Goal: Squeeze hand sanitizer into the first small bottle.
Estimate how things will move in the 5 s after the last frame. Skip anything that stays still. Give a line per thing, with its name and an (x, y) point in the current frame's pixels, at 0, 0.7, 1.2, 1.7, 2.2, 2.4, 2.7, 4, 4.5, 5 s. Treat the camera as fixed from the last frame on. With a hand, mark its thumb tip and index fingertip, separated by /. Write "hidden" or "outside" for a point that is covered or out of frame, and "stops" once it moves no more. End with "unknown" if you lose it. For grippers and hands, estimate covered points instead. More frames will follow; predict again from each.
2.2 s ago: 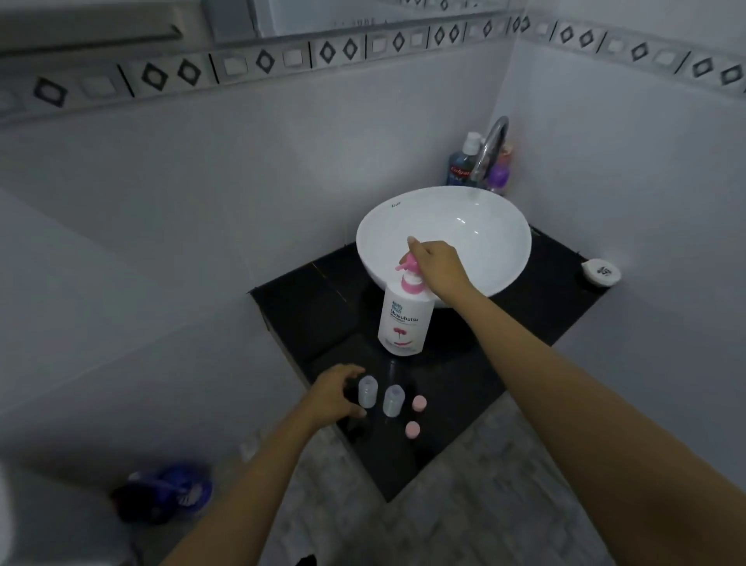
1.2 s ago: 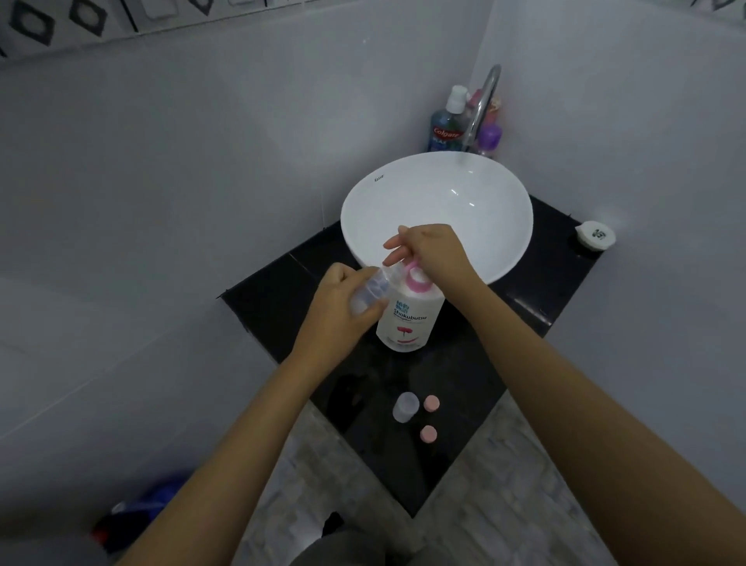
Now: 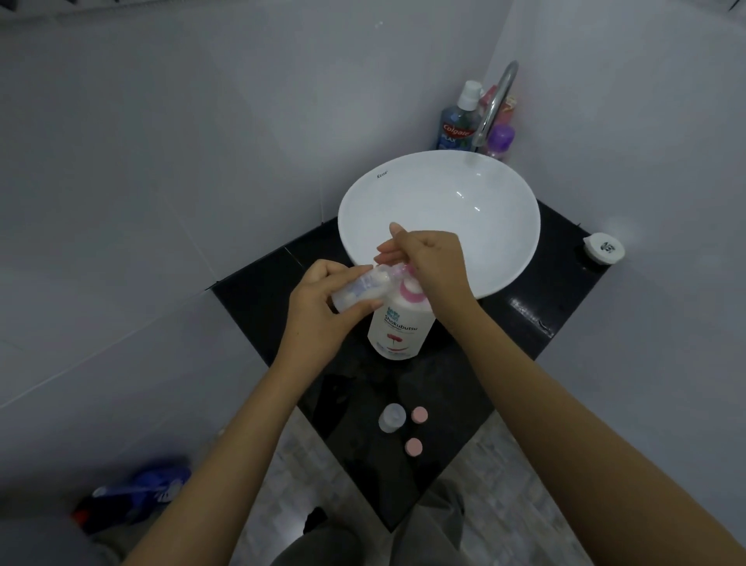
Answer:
right hand: (395, 226)/(381, 252) (402, 234)/(380, 260) (402, 236)/(381, 261) (406, 237)/(384, 261) (404, 242)/(382, 264) (404, 229)/(384, 250) (403, 241)/(382, 260) (409, 239)/(383, 258) stops

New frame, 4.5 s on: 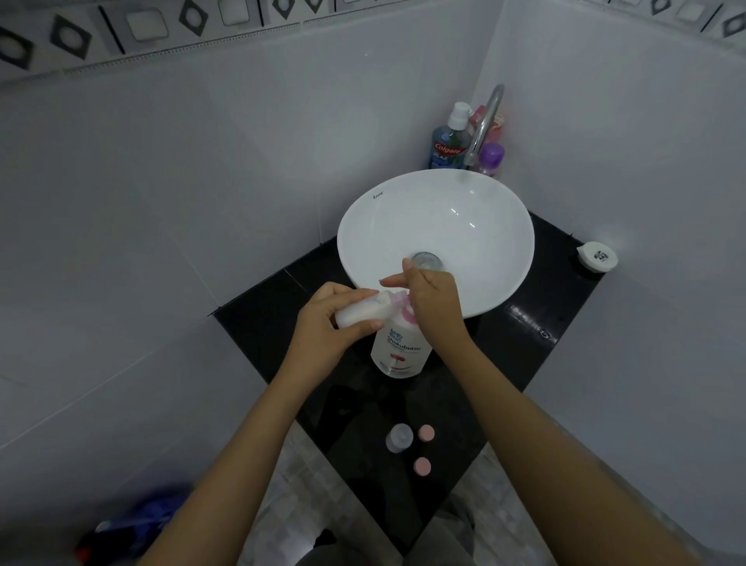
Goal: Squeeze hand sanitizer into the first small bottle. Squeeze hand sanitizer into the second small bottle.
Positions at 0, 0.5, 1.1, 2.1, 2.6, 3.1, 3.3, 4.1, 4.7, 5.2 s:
small clear plastic bottle: (366, 309) (367, 311) (370, 315) (364, 428) stops
small clear plastic bottle: (399, 438) (399, 438) (399, 438) (399, 438) (399, 438) (402, 435) (399, 413) (367, 311) (367, 305) (368, 302)
left hand: (380, 321)/(376, 289) (383, 316)/(376, 287) (384, 322)/(376, 295) (369, 442)/(369, 422) (380, 449)/(375, 398) (408, 445)/(404, 419) (408, 423)/(401, 399) (387, 316)/(376, 290) (384, 312)/(380, 280) (382, 309)/(372, 275)

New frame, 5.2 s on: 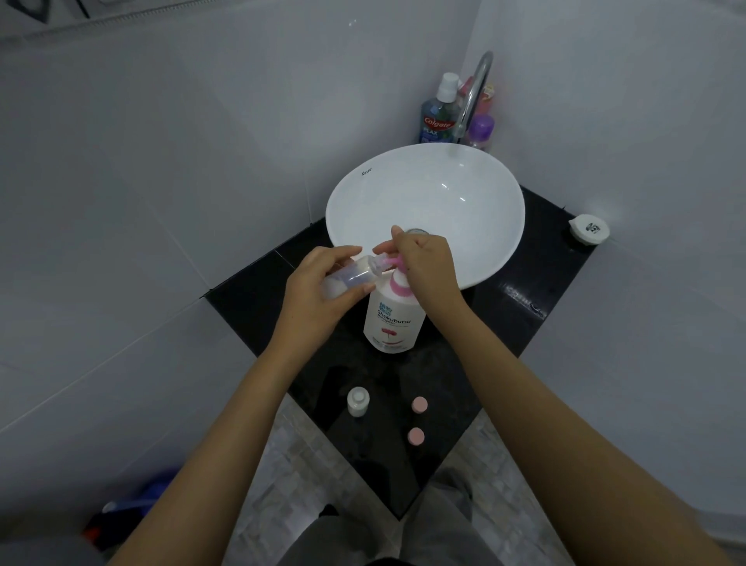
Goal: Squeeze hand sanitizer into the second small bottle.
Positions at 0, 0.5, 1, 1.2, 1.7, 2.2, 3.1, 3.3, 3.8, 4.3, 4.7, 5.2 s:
left hand: (369, 281)/(359, 247) (372, 285)/(367, 258) (373, 287)/(369, 257) (372, 283)/(367, 254) (374, 284)/(368, 253) (374, 286)/(369, 255) (375, 283)/(370, 252) (377, 287)/(372, 256) (377, 287)/(372, 256) (377, 284)/(372, 254) (372, 286)/(367, 257) (369, 286)/(367, 261)
right hand: (398, 227)/(378, 249) (392, 230)/(377, 247) (395, 236)/(376, 249) (398, 228)/(377, 244) (399, 229)/(377, 247) (399, 232)/(377, 248) (401, 231)/(380, 246) (402, 237)/(377, 251) (404, 238)/(378, 250) (406, 233)/(380, 246) (402, 230)/(384, 238) (415, 219)/(401, 230)

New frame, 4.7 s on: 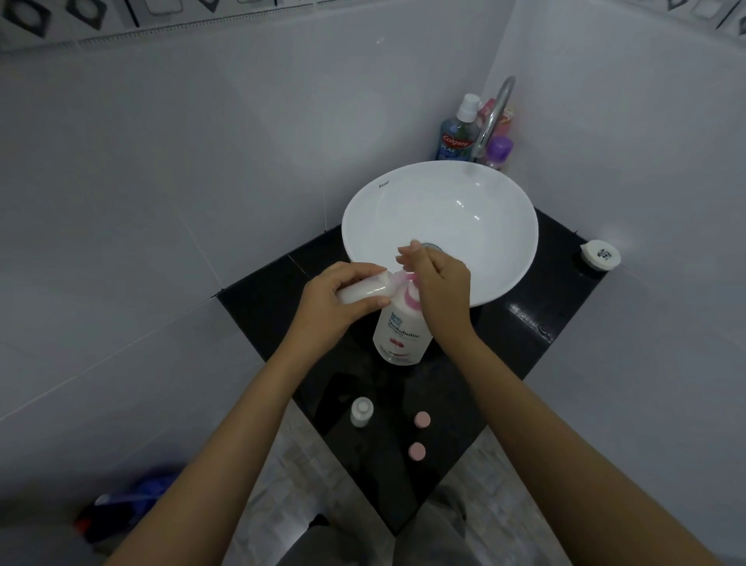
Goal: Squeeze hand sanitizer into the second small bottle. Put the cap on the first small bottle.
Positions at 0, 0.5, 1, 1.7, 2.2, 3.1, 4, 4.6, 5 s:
small clear plastic bottle: (367, 288) (370, 294) (366, 308) (363, 395) (379, 392) (384, 401) stops
small pink cap: (422, 419) (422, 419) (422, 419) (423, 395) (425, 370) (418, 388) (417, 385) (415, 386) (416, 393)
left hand: (386, 298)/(382, 269) (383, 298)/(382, 273) (373, 305)/(365, 284) (376, 396)/(374, 371) (389, 388)/(394, 364) (398, 391)/(405, 367) (398, 388)/(404, 364) (399, 386)/(407, 364) (399, 393)/(405, 369)
right hand: (418, 245)/(399, 251) (432, 236)/(417, 245) (491, 295)/(475, 296) (410, 414)/(422, 405) (423, 373)/(423, 350) (424, 366)/(424, 373) (415, 371)/(415, 364) (416, 368)/(415, 360) (413, 378)/(412, 381)

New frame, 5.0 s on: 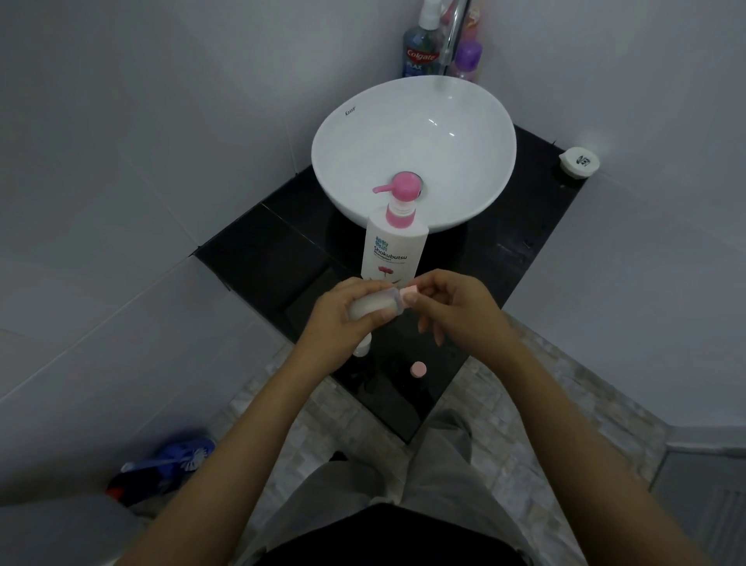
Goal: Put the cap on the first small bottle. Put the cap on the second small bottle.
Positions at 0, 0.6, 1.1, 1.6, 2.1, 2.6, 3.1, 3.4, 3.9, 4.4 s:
small clear plastic bottle: (362, 344) (362, 344) (362, 344) (359, 341) (344, 317) (351, 297) (369, 295) (370, 298) (368, 300) (365, 303)
small clear plastic bottle: (377, 305) (388, 304) (387, 343) stops
small pink cap: (409, 296) (415, 290) (392, 334) stops
small pink cap: (418, 369) (418, 369) (418, 369) (418, 369) (417, 369) (427, 307) (406, 274) (408, 281) (411, 285) (407, 292)
left hand: (393, 308)/(396, 285) (390, 319)/(378, 262) (352, 357)/(349, 318) (362, 358)/(363, 325) (349, 330)/(351, 302) (353, 303)/(350, 275) (377, 298)/(390, 274) (380, 298)/(389, 275) (380, 301)/(386, 279) (379, 303)/(383, 284)
right hand: (405, 291)/(405, 295) (412, 290)/(411, 278) (394, 337)/(386, 313) (404, 344)/(407, 304) (409, 372)/(415, 351) (425, 310)/(427, 294) (409, 280)/(400, 256) (408, 267)/(410, 272) (413, 288)/(411, 257) (409, 278)/(411, 288)

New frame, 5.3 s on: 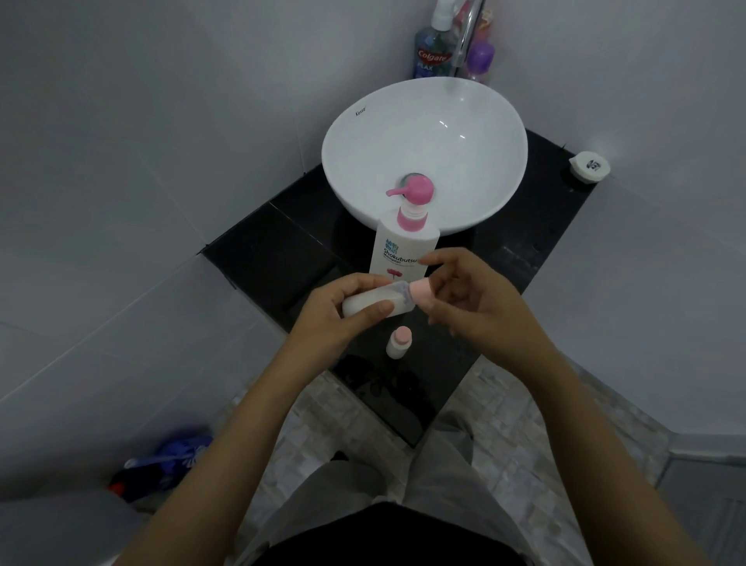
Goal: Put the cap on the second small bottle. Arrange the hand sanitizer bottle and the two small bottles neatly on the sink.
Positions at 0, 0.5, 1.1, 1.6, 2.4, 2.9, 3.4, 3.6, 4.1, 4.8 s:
white pump bottle with pink top: (404, 250) (404, 250) (404, 250) (404, 250) (404, 250) (403, 248) (386, 248) (346, 230) (241, 194) (218, 191)
small clear plastic bottle: (378, 301) (375, 296) (365, 309) (365, 338) stops
small pink cap: (421, 291) (418, 284) (397, 296) (368, 325) stops
left hand: (390, 302)/(395, 282) (389, 298)/(394, 275) (382, 319)/(377, 282) (369, 346)/(370, 324) (345, 288)/(348, 253) (384, 267)/(386, 232) (372, 264)/(370, 234) (337, 252)/(329, 221) (243, 221)/(220, 208) (220, 213)/(198, 206)
right hand: (419, 291)/(417, 271) (415, 284)/(410, 284) (405, 293)/(417, 259) (441, 301)/(439, 299) (443, 283)/(455, 266) (416, 268)/(425, 244) (406, 263)/(408, 250) (372, 243)/(377, 233) (269, 202)/(258, 189) (239, 191)/(227, 176)

